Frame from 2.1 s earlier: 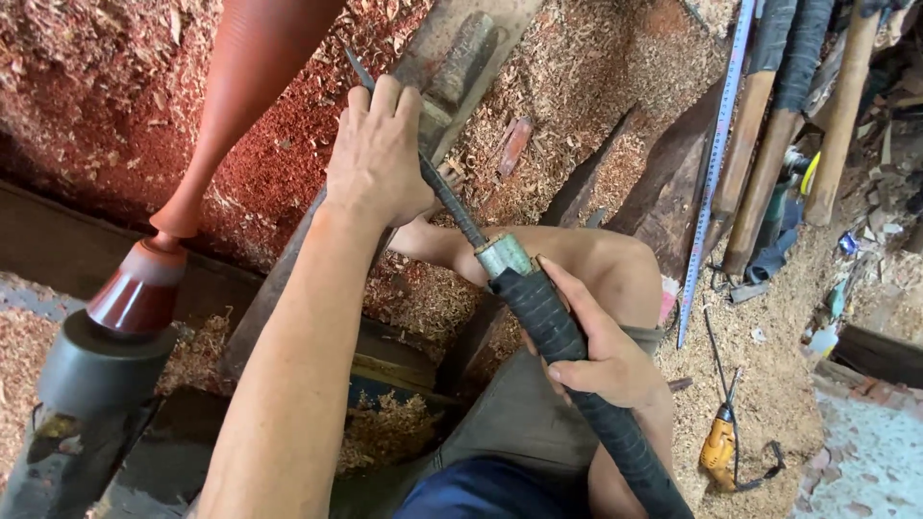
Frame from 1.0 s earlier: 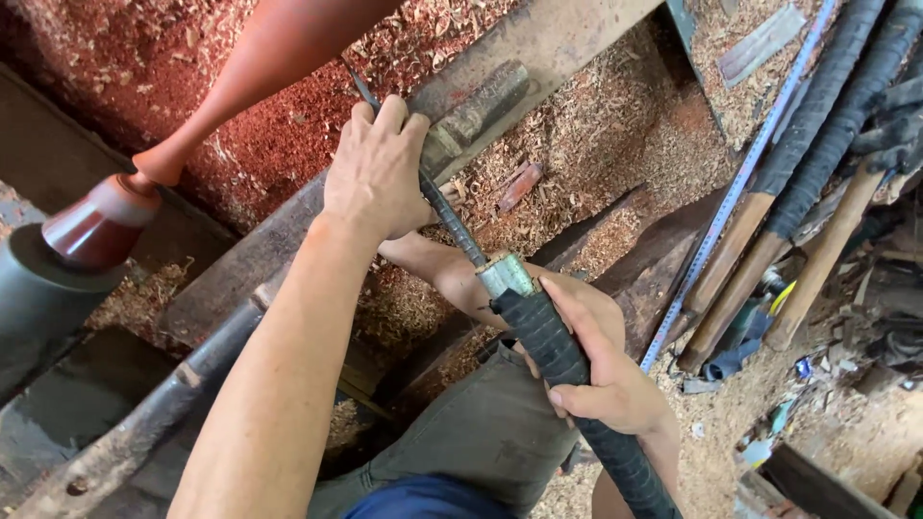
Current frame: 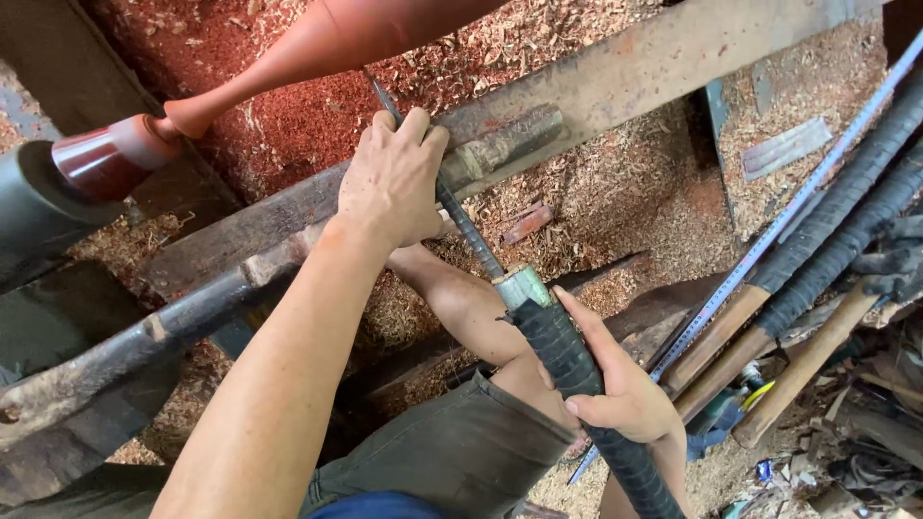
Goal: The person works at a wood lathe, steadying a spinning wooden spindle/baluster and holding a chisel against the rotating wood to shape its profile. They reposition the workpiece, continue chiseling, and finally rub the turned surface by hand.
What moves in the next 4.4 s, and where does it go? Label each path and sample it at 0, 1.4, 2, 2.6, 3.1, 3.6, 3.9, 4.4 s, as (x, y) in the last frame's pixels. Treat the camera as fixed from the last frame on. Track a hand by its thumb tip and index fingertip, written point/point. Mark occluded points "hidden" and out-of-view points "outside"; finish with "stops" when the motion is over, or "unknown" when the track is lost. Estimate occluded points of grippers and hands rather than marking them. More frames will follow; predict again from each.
long chisel with black wrapped handle: (526, 296) (427, 362) (439, 361) (449, 356) (460, 350) (461, 357) (446, 359) (423, 369)
left hand: (440, 228)/(433, 141) (401, 271)/(383, 197) (394, 252)/(382, 204) (392, 251)/(377, 201) (395, 243)/(379, 203) (388, 241)/(377, 210) (388, 240)/(379, 208) (375, 236)/(375, 209)
right hand: (568, 410)/(559, 293) (417, 510)/(464, 380) (443, 510)/(472, 381) (471, 501)/(487, 382) (491, 487)/(496, 366) (488, 496)/(497, 377) (453, 507)/(481, 383) outside/(458, 395)

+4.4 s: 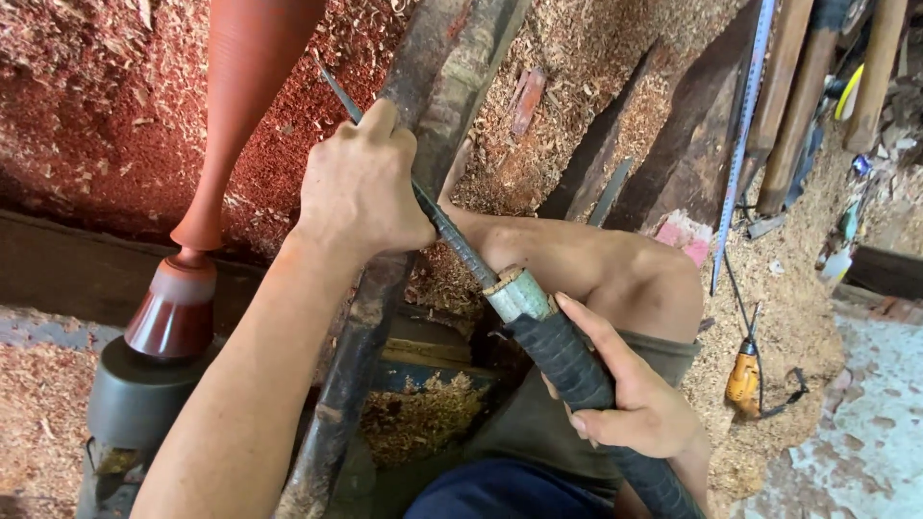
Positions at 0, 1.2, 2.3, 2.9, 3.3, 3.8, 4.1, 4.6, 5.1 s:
long chisel with black wrapped handle: (519, 300) (553, 268) (615, 243) (596, 253) (566, 254) (549, 243) (556, 240) (562, 232) (574, 210)
left hand: (400, 205)/(383, 179) (417, 200)/(389, 173) (286, 63)/(196, 2) (318, 101)/(263, 23) (424, 177)/(406, 74) (435, 158)/(406, 130) (434, 157)/(404, 140) (436, 163)/(405, 140) (435, 168)/(408, 144)
right hand: (581, 430)/(563, 304) (650, 373)/(600, 270) (705, 338)/(656, 237) (671, 366)/(635, 250) (647, 363)/(606, 247) (617, 361)/(586, 252) (630, 353)/(594, 245) (646, 338)/(601, 238) (671, 306)/(611, 205)

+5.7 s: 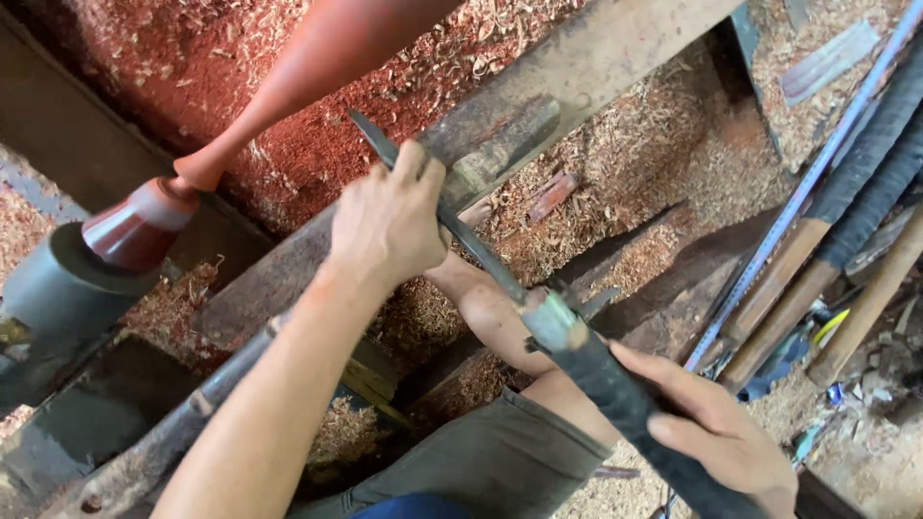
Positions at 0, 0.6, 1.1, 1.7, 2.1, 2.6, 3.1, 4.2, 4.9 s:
long chisel with black wrapped handle: (554, 323) (528, 308) (521, 315) (504, 327) (487, 330) (475, 334) (486, 332) (525, 309) (529, 306)
left hand: (428, 230)/(426, 171) (419, 226)/(413, 186) (419, 226)/(415, 187) (418, 224)/(424, 179) (420, 224)/(428, 174) (419, 222)/(428, 171) (419, 219)/(429, 172) (426, 229)/(417, 187) (429, 232)/(413, 195)
right hand: (647, 427)/(618, 353) (590, 433)/(573, 329) (575, 441)/(561, 345) (536, 457)/(538, 360) (505, 468)/(516, 368) (474, 471)/(497, 369) (501, 470)/(512, 371) (587, 432)/(563, 334) (597, 426)/(571, 326)

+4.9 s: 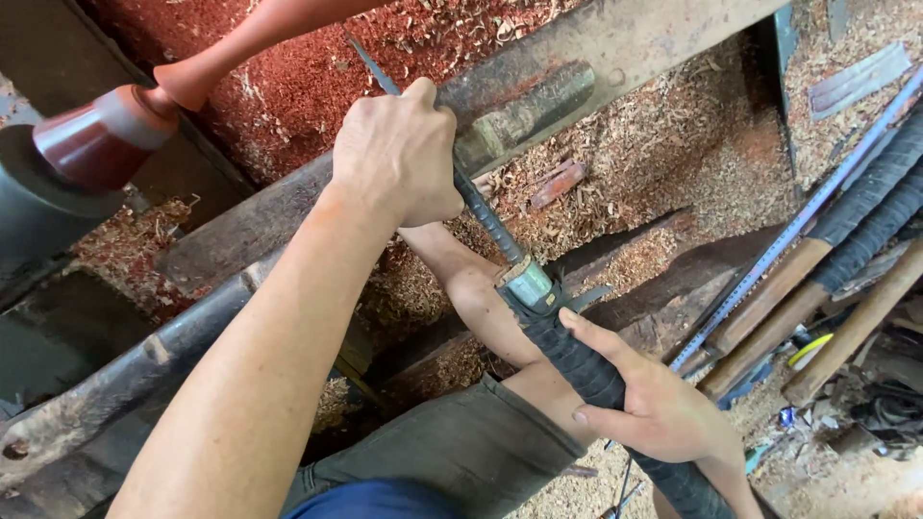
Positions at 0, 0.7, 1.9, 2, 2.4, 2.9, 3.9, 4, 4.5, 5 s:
long chisel with black wrapped handle: (529, 285) (510, 302) (441, 397) (435, 383) (422, 341) (429, 333) (453, 323) (455, 324) (444, 330) (421, 341)
left hand: (436, 195)/(423, 154) (434, 187)/(434, 148) outside (308, 1)/outside (378, 242)/(397, 121) (425, 241)/(384, 158) (427, 267)/(371, 166) (422, 260)/(369, 169) (388, 225)/(371, 170) (390, 235)/(375, 172)
right hand: (583, 415)/(567, 312) (537, 445)/(545, 344) outside/(466, 443) outside/(460, 428) (427, 491)/(447, 382) (433, 482)/(453, 380) (484, 468)/(489, 365) (490, 466)/(489, 365) (464, 477)/(476, 379) (422, 493)/(446, 389)

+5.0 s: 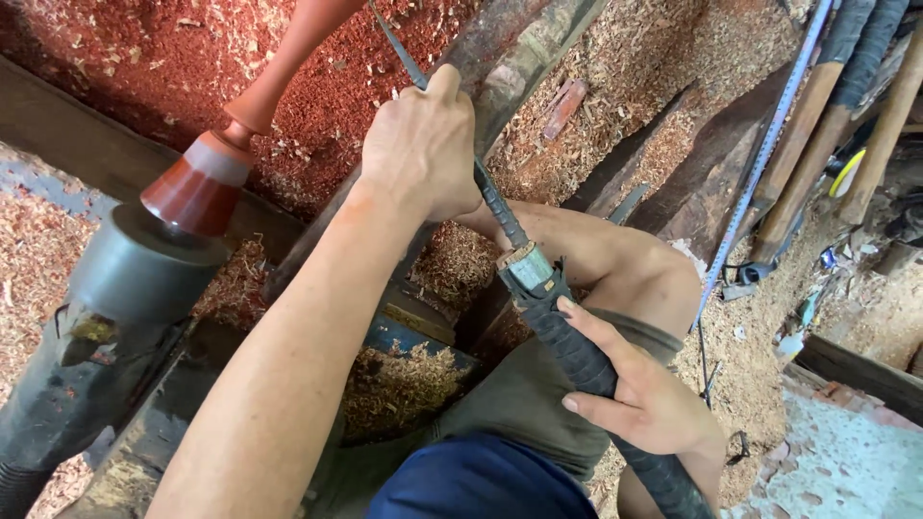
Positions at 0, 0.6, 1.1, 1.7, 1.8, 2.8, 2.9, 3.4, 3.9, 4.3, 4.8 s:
long chisel with black wrapped handle: (529, 271) (546, 262) (561, 239) (559, 240) (557, 245) (536, 264) (533, 266) (523, 273) (533, 268) (549, 256) (568, 233)
left hand: (467, 185)/(435, 128) (454, 170)/(437, 129) (457, 163)/(433, 133) (457, 166)/(432, 137) (457, 166)/(433, 137) (468, 171)/(439, 127) (469, 172)/(441, 128) (467, 173)/(456, 109) (472, 172)/(456, 108) (461, 162)/(441, 137) (459, 165)/(431, 138)
right hand: (574, 405)/(566, 308) (606, 391)/(588, 300) (638, 354)/(609, 267) (636, 356)/(603, 269) (635, 363)/(606, 273) (578, 399)/(569, 304) (570, 403)/(565, 306) (545, 408)/(552, 315) (570, 403)/(564, 308) (609, 387)/(594, 294) (651, 349)/(618, 263)

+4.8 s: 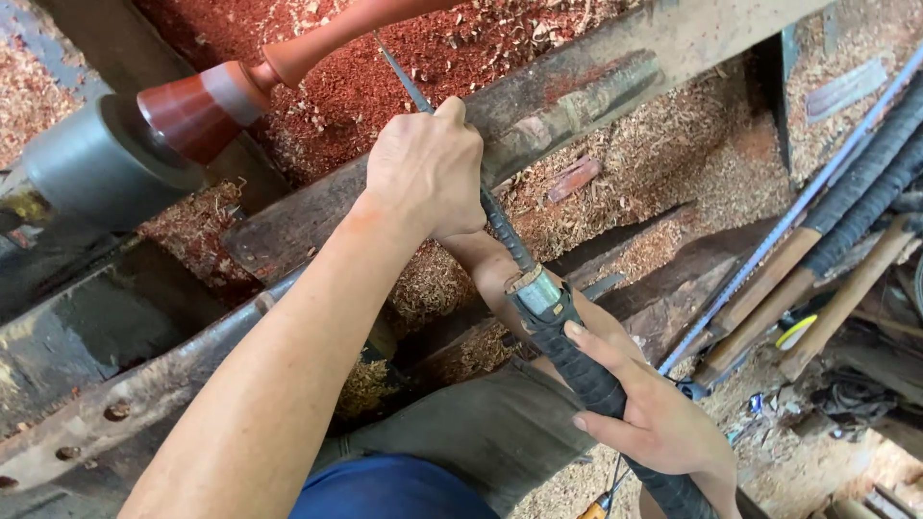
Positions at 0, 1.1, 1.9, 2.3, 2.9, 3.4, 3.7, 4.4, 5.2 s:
long chisel with black wrapped handle: (538, 293) (518, 306) (497, 312) (487, 312) (567, 301) (600, 269) (597, 267) (580, 283) (560, 292)
left hand: (459, 201)/(441, 169) (451, 199)/(459, 143) (457, 198)/(474, 145) (469, 197)/(477, 133) (503, 182)/(540, 93) (503, 170)/(494, 140) (500, 176)/(486, 140) (502, 180)/(500, 137) (501, 179)/(508, 138)
right hand: (582, 421)/(575, 332) (545, 446)/(549, 351) (497, 454)/(513, 359) (477, 453)/(497, 358) (585, 438)/(588, 347) (655, 384)/(627, 308) (649, 378)/(624, 307) (613, 412)/(602, 331) (569, 427)/(573, 345)

